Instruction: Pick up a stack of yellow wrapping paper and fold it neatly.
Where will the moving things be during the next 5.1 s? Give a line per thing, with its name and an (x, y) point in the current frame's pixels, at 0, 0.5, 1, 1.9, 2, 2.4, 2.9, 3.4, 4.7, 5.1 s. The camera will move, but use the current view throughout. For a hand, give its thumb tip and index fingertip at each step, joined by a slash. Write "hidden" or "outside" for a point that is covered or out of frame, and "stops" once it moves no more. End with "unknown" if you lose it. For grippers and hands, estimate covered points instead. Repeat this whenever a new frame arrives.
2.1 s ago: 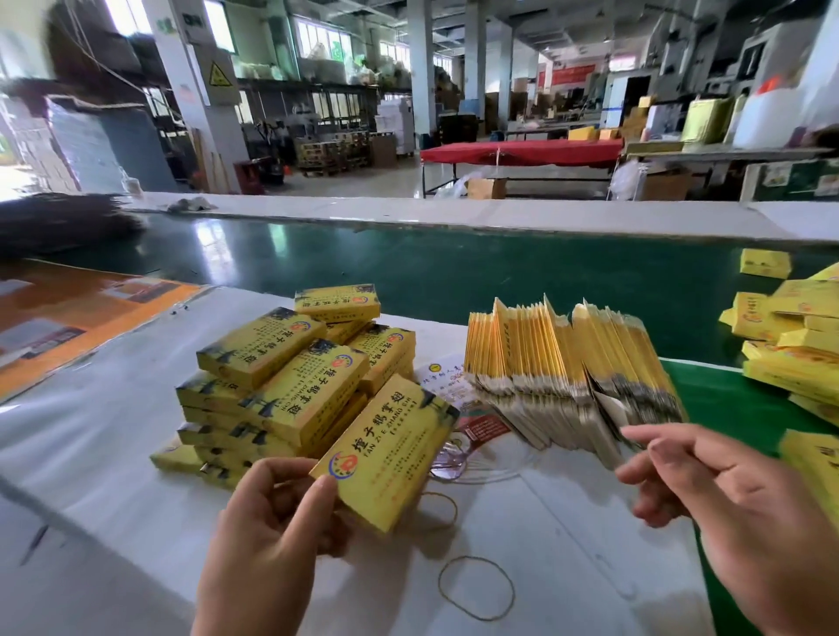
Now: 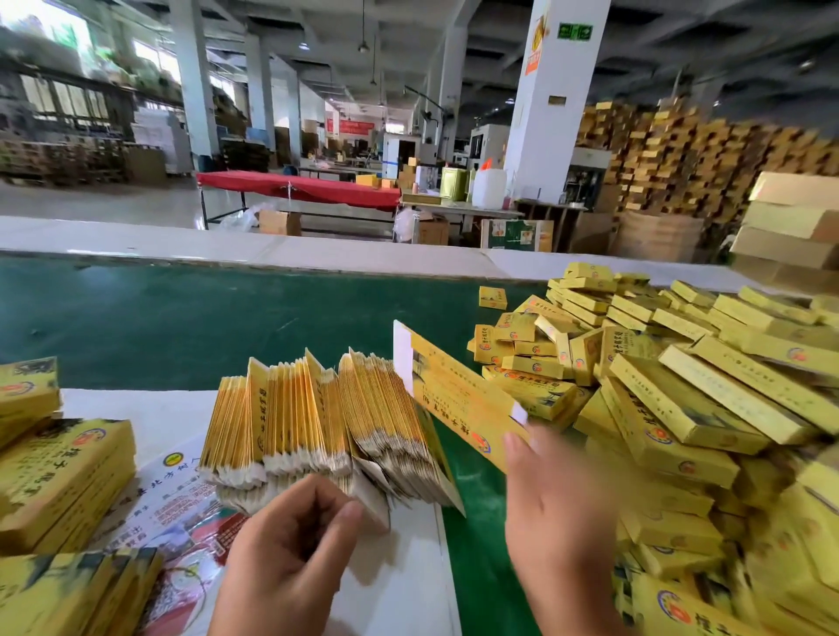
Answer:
yellow printed carton: (459, 396) (299, 573) (354, 578) (351, 578) (357, 564) (368, 557) (363, 568) (377, 566) (375, 598) (416, 601)
right hand: (512, 439)/(506, 437) (432, 524)/(406, 531) (397, 538)/(379, 453) (385, 542)/(398, 468) (366, 567)/(369, 495) (380, 536)/(369, 531) (392, 500)/(396, 552) (426, 475)/(394, 541) (432, 493)/(443, 547) (451, 467)/(450, 548)

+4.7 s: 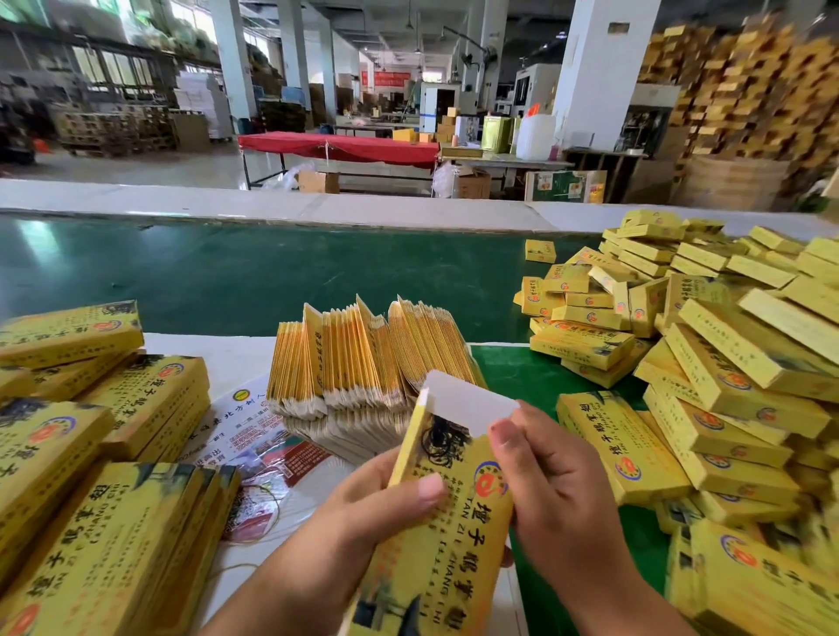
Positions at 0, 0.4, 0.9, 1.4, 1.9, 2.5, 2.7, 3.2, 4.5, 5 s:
yellow printed carton: (439, 518) (478, 524) (471, 538) (446, 541) (442, 542) (439, 475) (438, 472) (454, 481) (445, 455) (441, 473)
left hand: (462, 487)/(466, 489) (472, 492)/(453, 419) (464, 475)/(427, 490) (445, 462)/(429, 424) (424, 439)/(431, 452) (503, 507)/(435, 410) (487, 528)/(434, 409) (486, 545)/(448, 419) (432, 455)/(427, 440) (438, 461)/(421, 424)
right hand: (494, 426)/(502, 479) (512, 403)/(510, 479) (475, 443)/(494, 479) (460, 455)/(451, 416) (463, 439)/(448, 436) (458, 439)/(458, 434) (451, 437)/(445, 426) (469, 425)/(461, 435) (506, 401)/(474, 403) (478, 439)/(475, 408)

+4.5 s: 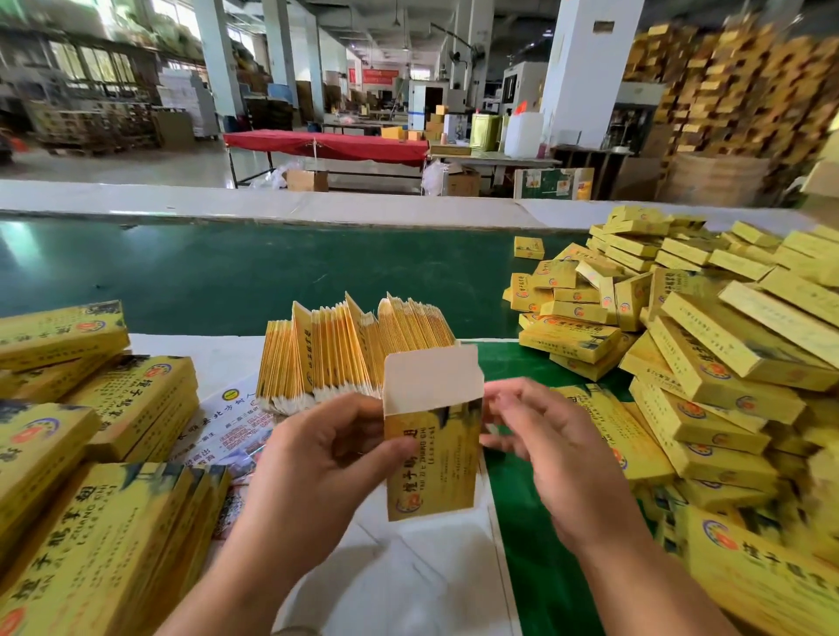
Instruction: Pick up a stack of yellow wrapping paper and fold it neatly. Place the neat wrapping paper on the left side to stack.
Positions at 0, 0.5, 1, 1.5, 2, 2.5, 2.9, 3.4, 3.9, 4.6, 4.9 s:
yellow printed carton: (433, 449) (429, 465) (429, 468) (430, 472) (428, 475) (423, 450) (433, 457) (422, 451) (449, 479) (372, 537) (62, 604)
left hand: (420, 449)/(415, 434) (426, 454)/(408, 419) (413, 437)/(405, 427) (409, 430)/(407, 420) (410, 435)/(401, 423) (464, 499)/(413, 398) (460, 510)/(417, 403) (470, 486)/(408, 377) (427, 438)/(446, 417) outside outside
right hand: (492, 394)/(461, 397) (465, 432)/(462, 402) (460, 434)/(462, 410) (462, 434)/(453, 418) (451, 431)/(455, 428) (448, 422)/(442, 407) (455, 422)/(447, 421) (447, 436)/(435, 398) (459, 441)/(448, 428) (423, 481)/(420, 452) (398, 516)/(378, 512)

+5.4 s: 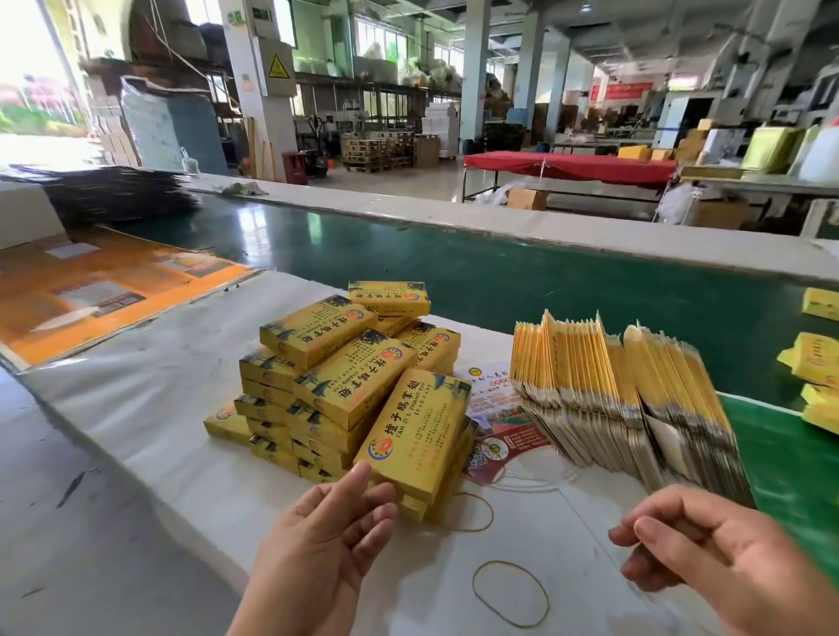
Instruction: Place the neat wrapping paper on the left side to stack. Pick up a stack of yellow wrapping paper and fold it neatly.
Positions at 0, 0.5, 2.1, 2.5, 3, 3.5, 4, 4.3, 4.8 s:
yellow printed carton: hidden hidden (672, 524) (678, 513) (667, 540) (691, 532) (692, 497) (681, 510) (691, 522)
left hand: (372, 475)/(374, 480) (497, 579)/outside (684, 462)/(727, 494) (694, 460)/(749, 496) (723, 517)/(758, 564) (732, 525)/(739, 534) (760, 566)/(703, 476) (699, 476)/(697, 464) (671, 446)/(677, 487)
right hand: (643, 539)/(621, 531) (752, 468)/(780, 430) (789, 495)/(728, 449) (747, 497)/(729, 412) (714, 499)/(685, 500) (759, 488)/(715, 480) (711, 490)/(685, 469) (730, 474)/(692, 500) (763, 457)/(702, 493)

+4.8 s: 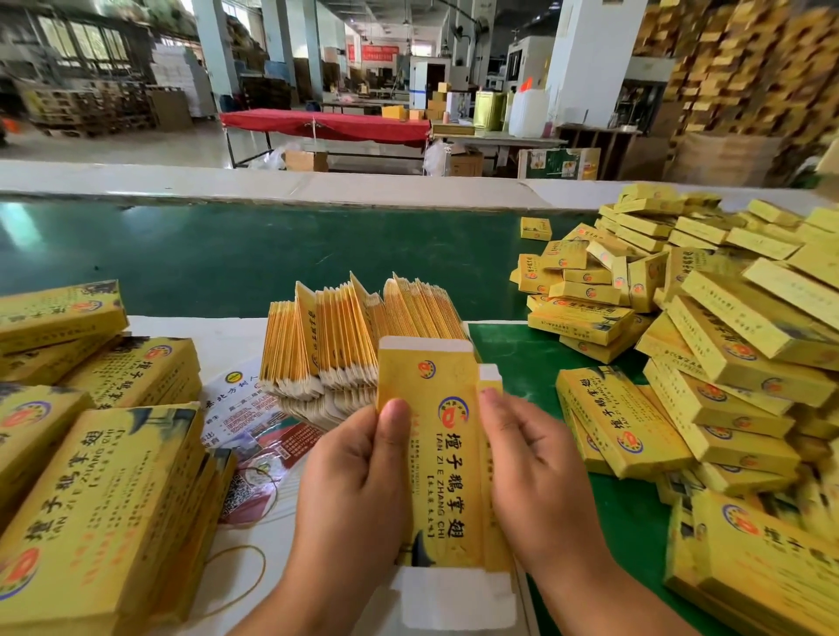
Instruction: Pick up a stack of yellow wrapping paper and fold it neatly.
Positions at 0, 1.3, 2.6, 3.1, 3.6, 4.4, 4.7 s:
yellow printed carton: (443, 472) (440, 495) (446, 525) (447, 537) (444, 454) (446, 454) (420, 442)
left hand: (405, 406)/(429, 440) (487, 557)/(464, 549) (436, 442)/(429, 403) (447, 424)/(432, 426) (505, 487)/(430, 372) (478, 509)/(433, 392) (459, 481)/(406, 379)
right hand: (486, 383)/(456, 430) (497, 411)/(504, 452) (462, 436)/(450, 395) (465, 420)/(449, 430) (465, 410)/(467, 418) (466, 405)/(451, 396) (422, 426)/(423, 371)

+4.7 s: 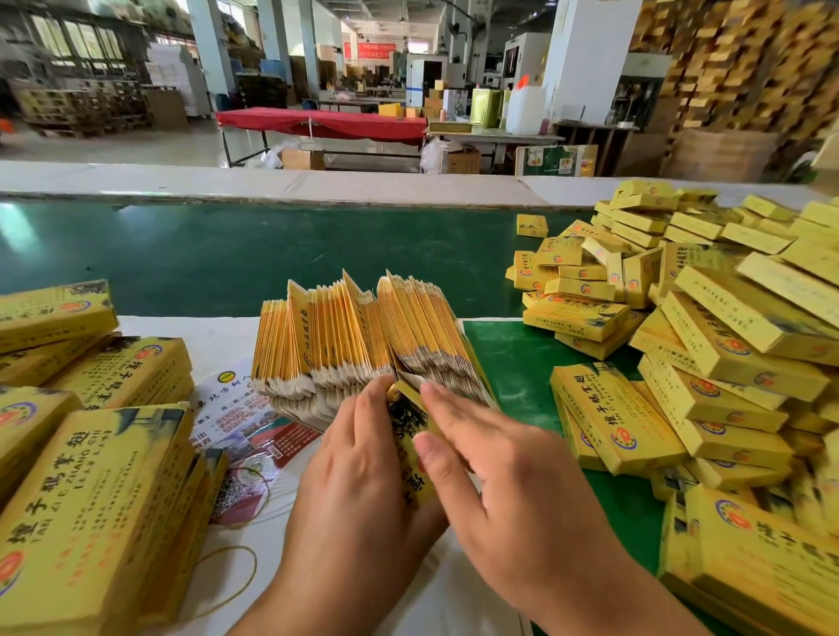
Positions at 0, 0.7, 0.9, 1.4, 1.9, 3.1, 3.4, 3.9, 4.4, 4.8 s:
yellow printed carton: (412, 443) (500, 455) (447, 431) (426, 455) (419, 440) (417, 454) (417, 458) (418, 460) (417, 434) (436, 436)
left hand: (452, 482)/(399, 379) (477, 516)/(476, 396) (437, 456)/(441, 423) (420, 454)/(427, 428) (416, 435)/(387, 386) (397, 423)/(401, 388) (401, 419)/(399, 406) (399, 406)/(396, 400) (461, 478)/(401, 372) (463, 482)/(418, 370)
right hand: (413, 428)/(415, 371) (491, 406)/(484, 433) (469, 425)/(452, 453) (464, 428)/(463, 388) (457, 423)/(469, 373) (458, 420)/(447, 376) (459, 424)/(450, 397) (451, 416)/(451, 408) (439, 413)/(443, 412) (461, 398)/(458, 413)

